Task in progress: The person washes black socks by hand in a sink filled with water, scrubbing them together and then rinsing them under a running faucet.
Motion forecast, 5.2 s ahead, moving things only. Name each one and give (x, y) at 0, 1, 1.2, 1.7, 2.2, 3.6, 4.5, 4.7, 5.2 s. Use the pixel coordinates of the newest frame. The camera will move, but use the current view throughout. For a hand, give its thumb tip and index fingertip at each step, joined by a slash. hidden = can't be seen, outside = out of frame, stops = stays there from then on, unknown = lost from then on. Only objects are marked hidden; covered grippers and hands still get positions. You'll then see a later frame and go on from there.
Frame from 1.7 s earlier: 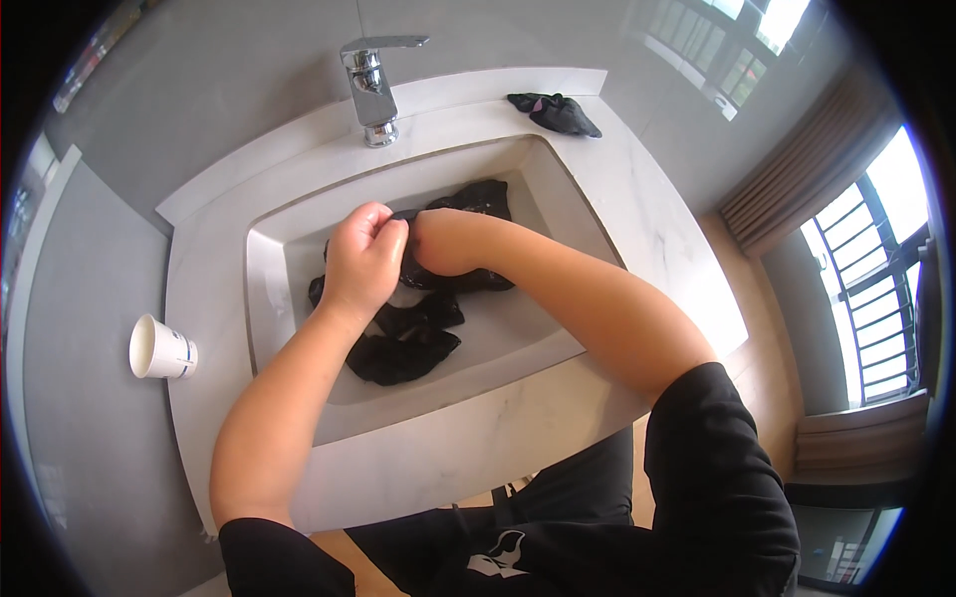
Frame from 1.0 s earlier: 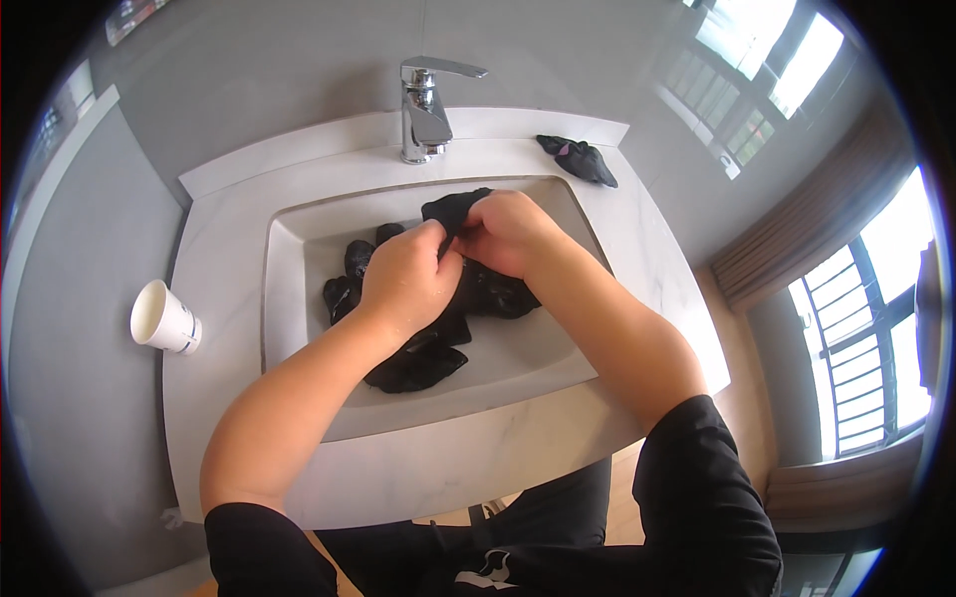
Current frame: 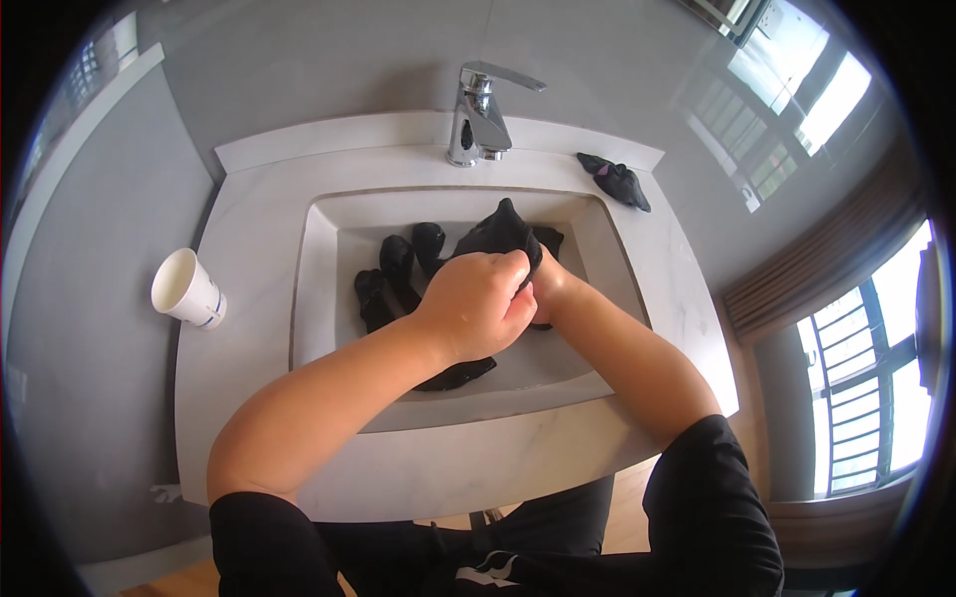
black sock: (500, 236) (480, 223) (485, 217) (483, 228) (467, 227) (478, 215) (477, 224) (488, 223) (466, 206)
left hand: (523, 288)/(498, 291) (433, 233)/(434, 234) (433, 230)/(427, 232) (445, 236)/(425, 230) (453, 220)/(464, 222) (467, 212)/(464, 216) (450, 196)/(452, 207) (456, 201)/(452, 219) (459, 203)/(454, 198)
right hand: (508, 207)/(480, 261) (517, 220)/(503, 219) (530, 223)/(518, 204) (516, 225)/(515, 216) (486, 232)/(506, 228) (493, 229)/(498, 210) (513, 217)/(530, 209) (520, 214)/(540, 212) (487, 240)/(481, 221)

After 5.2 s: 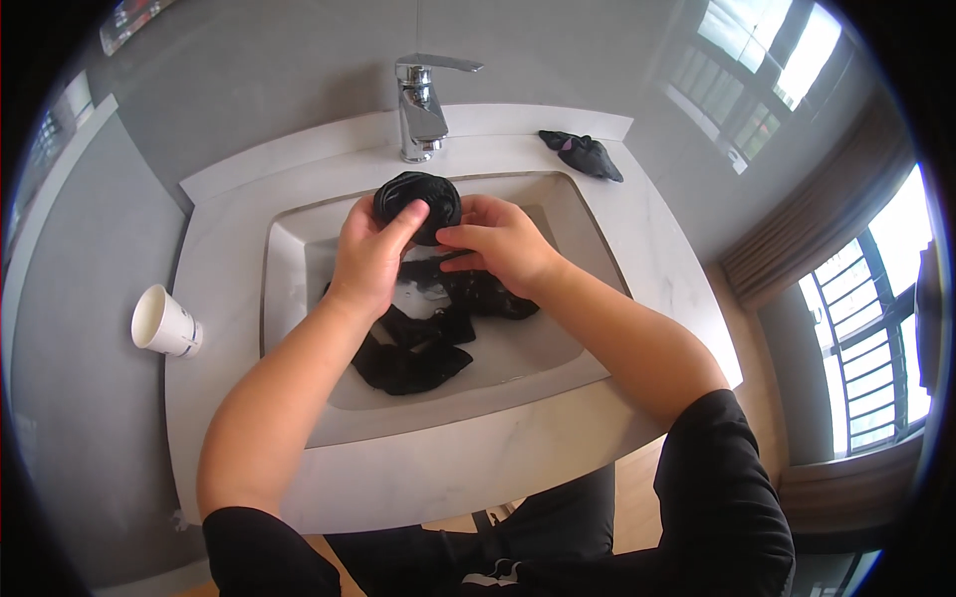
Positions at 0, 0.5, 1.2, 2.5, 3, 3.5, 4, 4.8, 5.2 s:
black sock: (420, 201) (428, 219) (423, 214) (421, 212) (426, 210) (441, 207) (424, 203) (442, 222) (440, 223)
left hand: (409, 200)/(408, 195) (434, 225)/(431, 218) (401, 201)/(413, 192) (426, 235)/(400, 224) (415, 232)/(393, 205) (419, 241)/(408, 216) (360, 188)/(369, 192) (441, 230)/(424, 233) (414, 219)/(415, 225)
right hand: (444, 234)/(440, 215) (468, 219)/(451, 212) (464, 219)/(465, 191) (452, 212)/(449, 204) (467, 199)/(468, 201) (495, 178)/(498, 177) (501, 171)/(501, 170) (458, 208)/(459, 207) (468, 205)/(470, 208)

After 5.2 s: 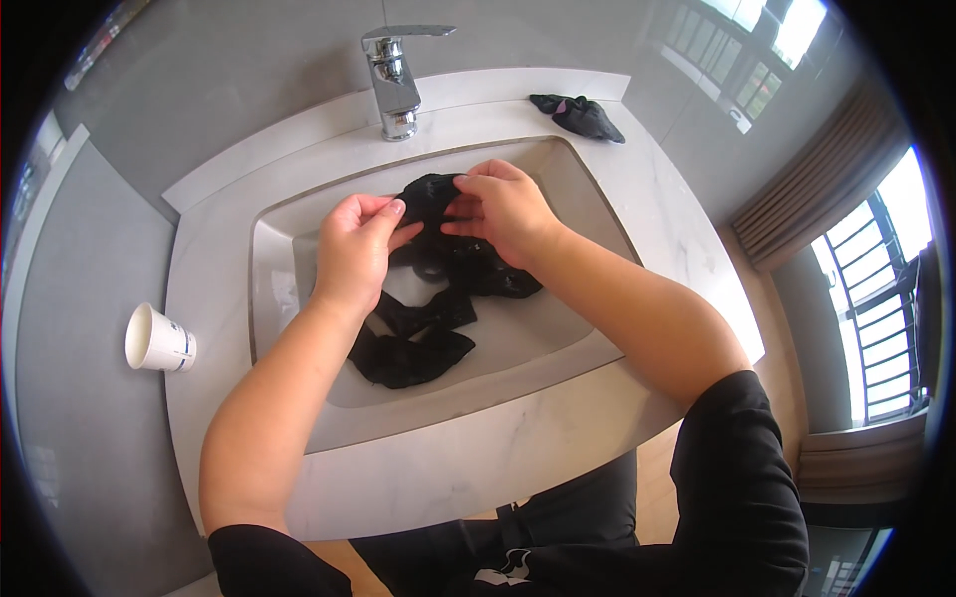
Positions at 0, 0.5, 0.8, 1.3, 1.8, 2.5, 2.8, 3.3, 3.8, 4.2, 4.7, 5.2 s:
black sock: (427, 201) (417, 221) (419, 208) (417, 207) (414, 212) (405, 227) (412, 223) (434, 203) (429, 226) (437, 228) (423, 221) (418, 229)
left hand: (398, 201)/(400, 207) (402, 214)/(394, 202) (420, 219)/(407, 197) (386, 197)/(387, 197) (381, 182)/(398, 196) (371, 190)/(387, 187) (395, 226)/(403, 181) (396, 247)/(403, 222) (440, 238)/(419, 192) (438, 250)/(435, 217) (433, 241)/(423, 198) (414, 213)/(409, 210)
right hand: (455, 180)/(459, 183) (439, 228)/(443, 201) (437, 222)/(449, 214) (449, 214)/(461, 202) (437, 199)/(442, 201) (429, 219)/(436, 205) (427, 213)/(431, 209) (463, 157)/(472, 147) (453, 190)/(449, 167) (473, 177)/(461, 159) (443, 191)/(435, 171) (460, 168)/(460, 162)

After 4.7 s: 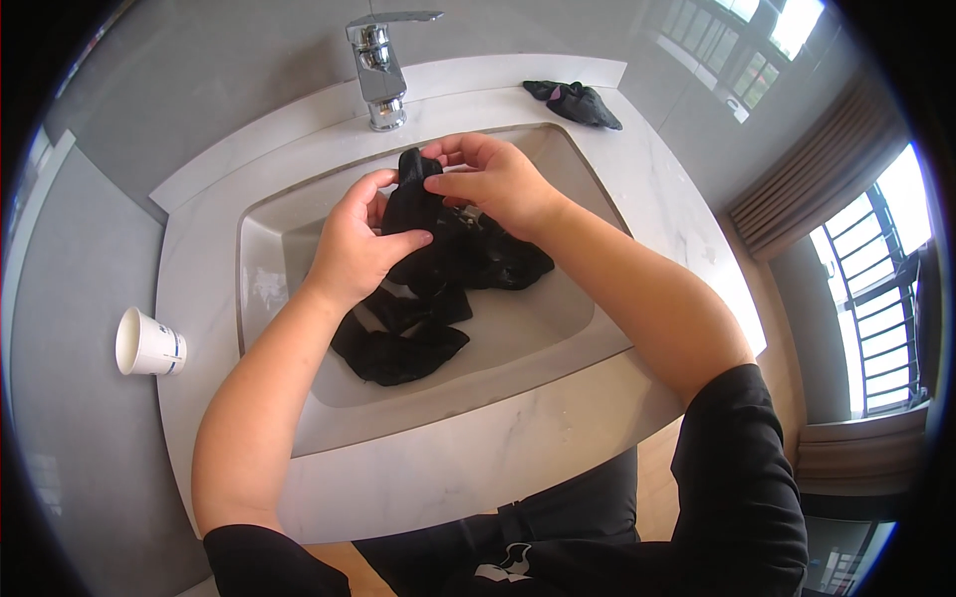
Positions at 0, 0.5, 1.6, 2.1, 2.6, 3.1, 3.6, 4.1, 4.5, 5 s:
black sock: (414, 213) (409, 221) (403, 238) (415, 232) (368, 200) (362, 230) (413, 256) (407, 241) (415, 238) (414, 228)
left hand: (424, 233)/(413, 189) (405, 205)/(400, 202) (384, 186)/(388, 166) (378, 182)/(373, 170) (351, 155)/(316, 165) (300, 246)/(266, 217) (385, 297)/(379, 249) (391, 202)/(415, 217) (394, 187)/(418, 216) (387, 175)/(413, 207)
right hand: (433, 182)/(426, 161) (452, 157)/(452, 151) (430, 162)/(419, 159) (423, 154)/(411, 154) (407, 267)/(386, 226) (420, 230)/(414, 201) (444, 276)/(432, 232) (436, 234)/(435, 225) (416, 198)/(433, 207) (416, 201)/(440, 212)

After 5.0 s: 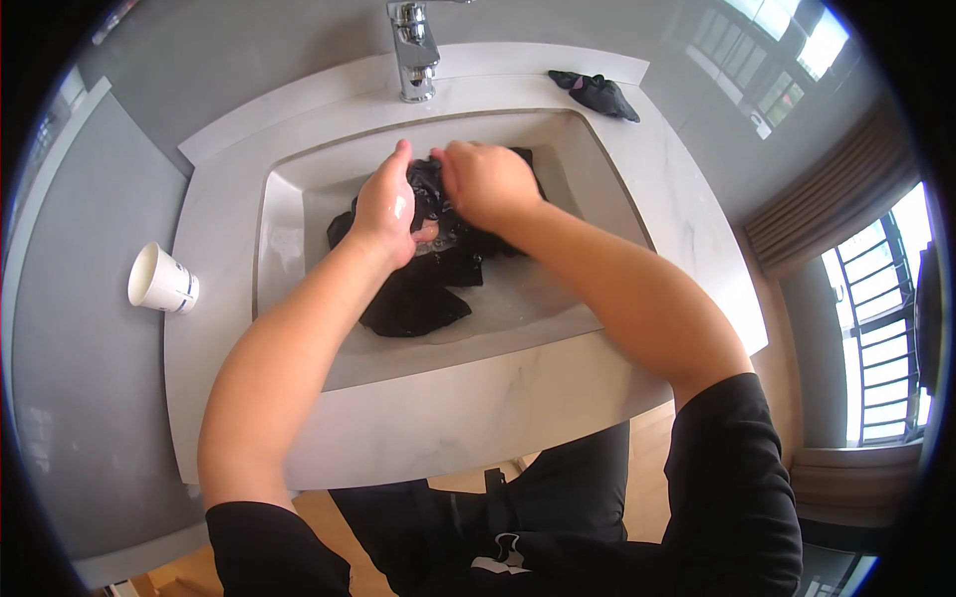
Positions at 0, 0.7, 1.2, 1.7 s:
black sock: (429, 194) (424, 205) (413, 220) (425, 186)
left hand: (408, 141)/(430, 174) (406, 179)/(421, 186) (385, 152)/(413, 167) (419, 205)/(412, 181)
right hand: (433, 168)/(455, 182) (442, 204)/(446, 195) (403, 171)/(418, 193) (440, 167)/(461, 174)

